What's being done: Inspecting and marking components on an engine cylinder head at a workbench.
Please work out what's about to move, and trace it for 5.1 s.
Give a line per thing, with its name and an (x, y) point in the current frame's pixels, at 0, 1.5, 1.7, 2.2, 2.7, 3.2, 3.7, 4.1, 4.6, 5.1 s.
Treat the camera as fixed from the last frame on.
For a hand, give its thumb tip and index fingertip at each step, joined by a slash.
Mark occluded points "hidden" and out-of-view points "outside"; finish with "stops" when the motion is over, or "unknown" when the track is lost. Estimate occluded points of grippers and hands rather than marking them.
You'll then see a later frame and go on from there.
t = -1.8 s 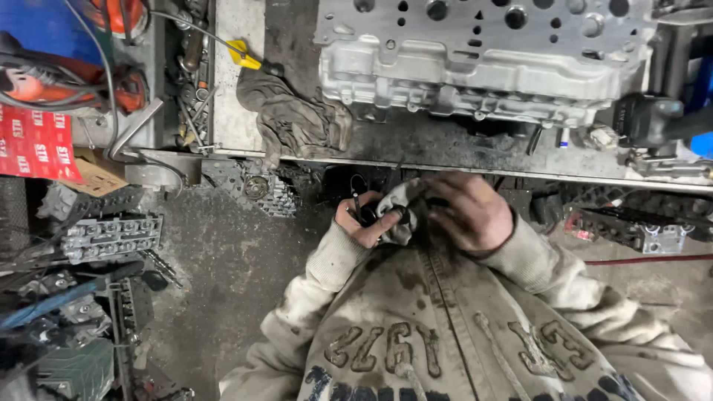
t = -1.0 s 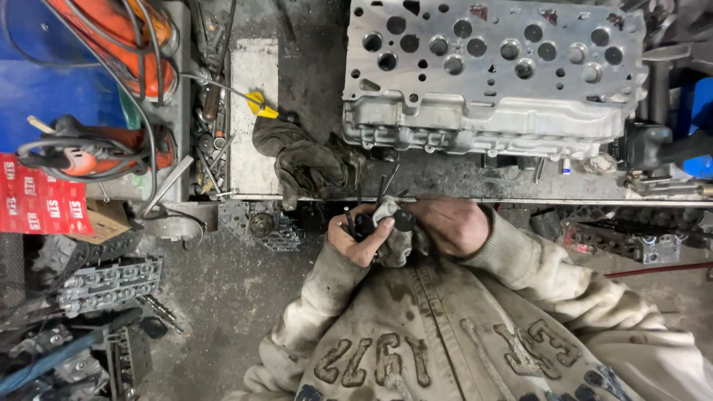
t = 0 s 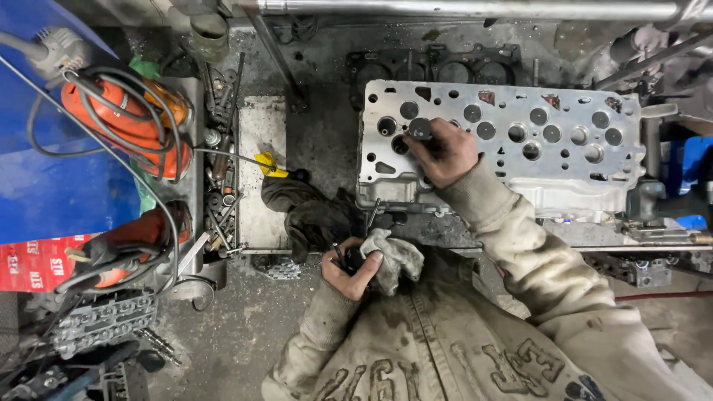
light grey wiping rag: (393, 260) (427, 313) (434, 324) (466, 358) (451, 363) (433, 358) (408, 327) (394, 319) (428, 308) (463, 295)
bunch of engine valves: (350, 257) (400, 308) (406, 315) (433, 354) (417, 352) (398, 341) (374, 313) (359, 315) (395, 307) (431, 297)
engine valve: (419, 129) (395, 157) stops
engine valve: hidden hidden hidden hidden (430, 316) (423, 319) (454, 294) (400, 320) (435, 311) (477, 299)
left hand: (378, 255)/(372, 255) (420, 319)/(417, 298) (427, 324)/(423, 301) (452, 361)/(462, 316) (436, 363)/(447, 332) (421, 356)/(425, 323) (396, 322)/(394, 299) (388, 325)/(385, 304) (425, 310)/(418, 300) (460, 297)/(454, 286)
right hand: (408, 141)/(420, 138) (438, 276)/(416, 265) (453, 314)/(431, 303) (467, 316)/(450, 303) (437, 325)/(419, 308) (452, 311)/(435, 283) (466, 303)/(454, 292) (413, 327)/(410, 317) (450, 314)/(447, 301) (493, 300)/(489, 287)

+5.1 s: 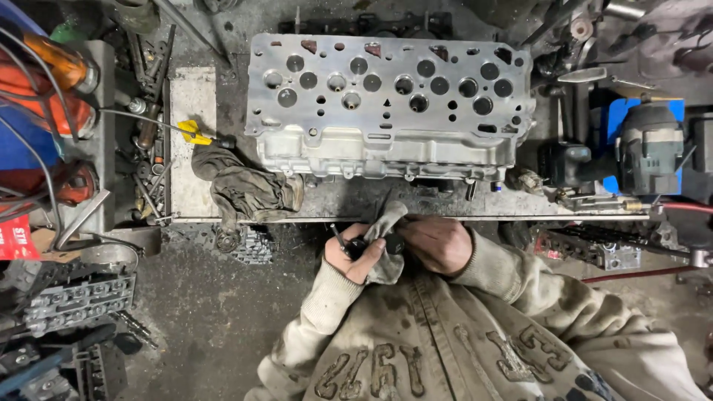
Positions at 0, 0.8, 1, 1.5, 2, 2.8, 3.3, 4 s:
light grey wiping rag: (385, 243) (352, 237) (351, 231) (362, 230) (358, 249) (381, 251) (358, 239) (343, 235)
bunch of engine valves: (354, 246) (323, 235) (323, 223) (334, 221) (334, 234) (365, 244) (340, 237) (312, 245)
engine valve: (393, 243) (394, 98) (398, 100) (397, 106) (374, 102) stops
engine valve: hidden hidden hidden hidden hidden hidden (370, 240) (349, 243)
left hand: (381, 244)/(378, 235) (345, 237)/(343, 231) (344, 228)/(345, 226) (355, 227)/(355, 225) (356, 237)/(358, 229) (385, 257)/(364, 215) (353, 237)/(362, 210) (338, 241)/(340, 228)
right hand: (412, 244)/(403, 229) (380, 101)/(391, 96) (379, 106)/(390, 104) (373, 107)/(402, 92) (364, 225)/(361, 199) (394, 209)/(401, 211) (389, 254)/(367, 228) (363, 250)/(356, 236)

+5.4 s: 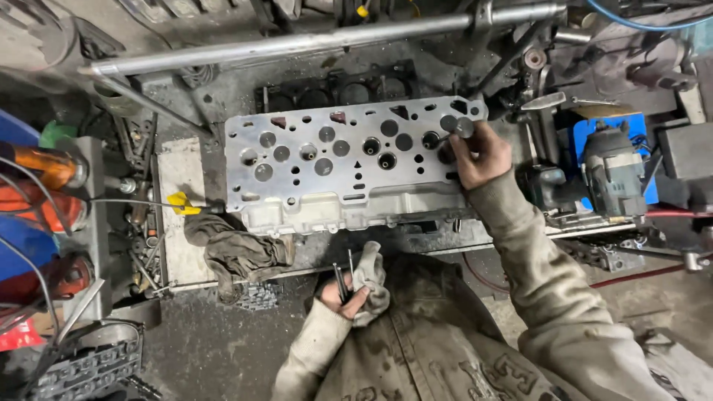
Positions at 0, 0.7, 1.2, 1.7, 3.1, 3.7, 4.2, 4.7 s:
light grey wiping rag: (370, 282) (369, 289) (359, 289) (352, 314) (320, 302) (300, 301) (306, 297) (317, 299)
bunch of engine valves: (344, 285) (350, 294) (336, 289) (327, 303) (298, 301) (280, 306) (286, 303) (294, 304)
engine valve: (462, 128) (441, 127) (442, 123) (427, 134) stops
engine valve: hidden hidden hidden hidden (337, 293) (312, 306) (315, 306) (337, 289)
left hand: (370, 292)/(376, 281) (368, 296)/(362, 283) (356, 295)/(351, 279) (347, 310)/(345, 297) (313, 310)/(315, 304) (300, 311)/(303, 304) (307, 307)/(306, 302) (315, 311)/(317, 301)
right hand: (455, 136)/(462, 136) (435, 140)/(447, 136) (434, 151)/(441, 121) (331, 298)/(332, 275) (345, 293)/(329, 287) (326, 302)/(311, 295) (329, 303)/(315, 294) (329, 287)/(321, 281)

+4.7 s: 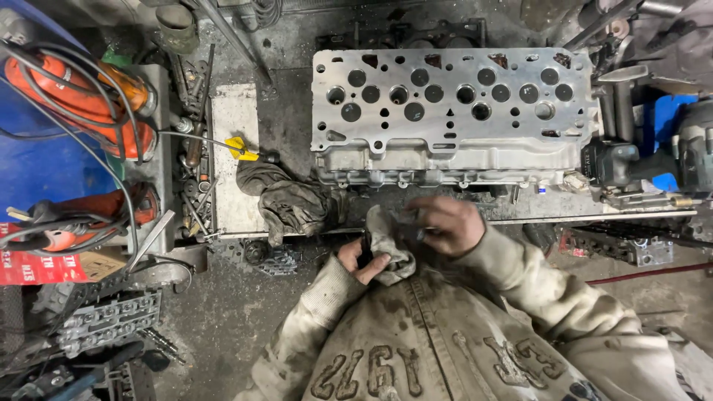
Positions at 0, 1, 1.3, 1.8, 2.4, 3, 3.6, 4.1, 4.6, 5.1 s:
light grey wiping rag: (388, 247) (377, 223) (378, 222) (389, 217) (433, 209) (428, 216) (435, 225) (432, 257) (435, 253) (409, 262)
bunch of engine valves: (364, 251) (356, 225) (355, 222) (368, 220) (415, 221) (406, 226) (412, 232) (413, 241) (414, 261) (394, 264)
engine valve: (427, 233) (426, 83) (459, 87) (527, 103) (510, 81) (478, 81) (464, 92) stops
engine valve: hidden hidden hidden hidden hidden hidden hidden hidden (448, 219) (462, 232)
left hand: (386, 259)/(386, 251) (369, 234)/(370, 230) (367, 231)/(372, 226) (386, 237)/(392, 219) (434, 228)/(437, 213) (424, 226)/(425, 220) (427, 233)/(429, 225) (431, 246)/(424, 240) (433, 267)/(426, 256) (407, 273)/(403, 256)
right hand: (420, 231)/(415, 222) (412, 92)/(426, 87) (440, 95)/(450, 87) (509, 106)/(524, 108) (493, 88)/(507, 84) (465, 88)/(480, 81) (466, 137)/(476, 119) (440, 221)/(424, 198) (435, 224)/(433, 219) (465, 228)/(453, 227)

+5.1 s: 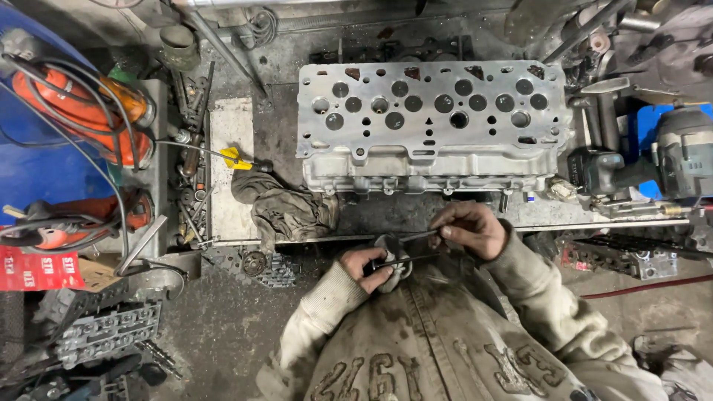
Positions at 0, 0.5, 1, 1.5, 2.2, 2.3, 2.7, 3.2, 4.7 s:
light grey wiping rag: (393, 262) (352, 259) (336, 251) (383, 244) (434, 229) (436, 221) (430, 215) (412, 209) (424, 199)
bunch of engine valves: (379, 264) (333, 254) (316, 253) (367, 251) (411, 234) (412, 232) (408, 226) (389, 216) (409, 210)
engine valve: (441, 231) (392, 245) (344, 260) (400, 252) (447, 231) (447, 229) (440, 227) (504, 110) (455, 112)
left hand: (391, 272)/(388, 257) (343, 254)/(343, 254) (329, 251)/(328, 252) (383, 251)/(377, 254) (432, 233)/(427, 226) (434, 232)/(430, 226) (432, 222)/(428, 215) (399, 218)/(397, 215) (422, 213)/(424, 202)
right hand: (444, 227)/(433, 226) (373, 277)/(366, 265) (359, 270)/(346, 251) (409, 267)/(401, 239) (463, 242)/(453, 220) (463, 238)/(455, 216) (451, 233)/(451, 222) (489, 115)/(492, 111) (441, 186)/(439, 152)

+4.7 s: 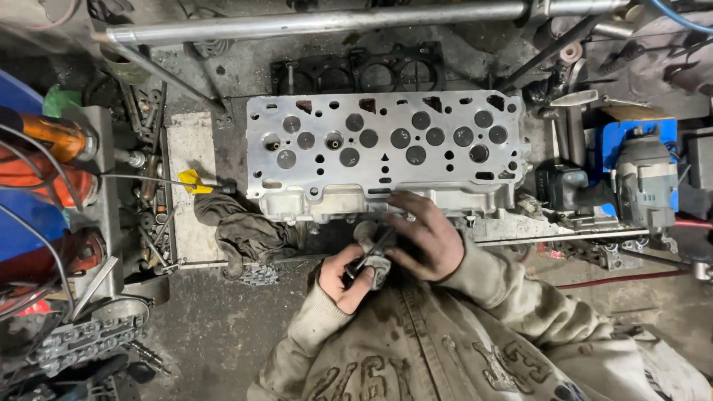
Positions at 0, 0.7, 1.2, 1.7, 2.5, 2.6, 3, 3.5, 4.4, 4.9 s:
light grey wiping rag: (373, 254) (356, 284) (368, 286) (367, 276) (319, 246) (327, 242) (337, 239) (339, 241) (380, 341) (373, 317)
bunch of engine valves: (358, 267) (332, 295) (343, 298) (342, 292) (289, 261) (300, 257) (314, 251) (316, 255) (353, 334) hidden
engine valve: hidden (362, 287) (379, 286) (376, 280) (355, 140) (357, 127) (353, 137) (344, 127) (318, 155) (318, 155)
engine valve: hidden hidden hidden hidden hidden hidden hidden hidden (395, 305) (407, 296)
left hand: (370, 271)/(373, 257) (352, 286)/(354, 280) (366, 292)/(361, 294) (364, 283)/(357, 288) (312, 256)/(315, 253) (321, 258)/(323, 254) (326, 258)/(330, 243) (330, 263)/(334, 247) (365, 345)/(368, 309) (371, 316)/(375, 300)
right hand: (386, 250)/(382, 218) (393, 286)/(376, 273) (391, 285)/(389, 274) (397, 283)/(380, 268) (345, 146)/(352, 140) (347, 136)/(353, 134) (347, 147)/(360, 141) (337, 146)/(368, 112) (399, 318)/(381, 303) (412, 299)/(403, 288)

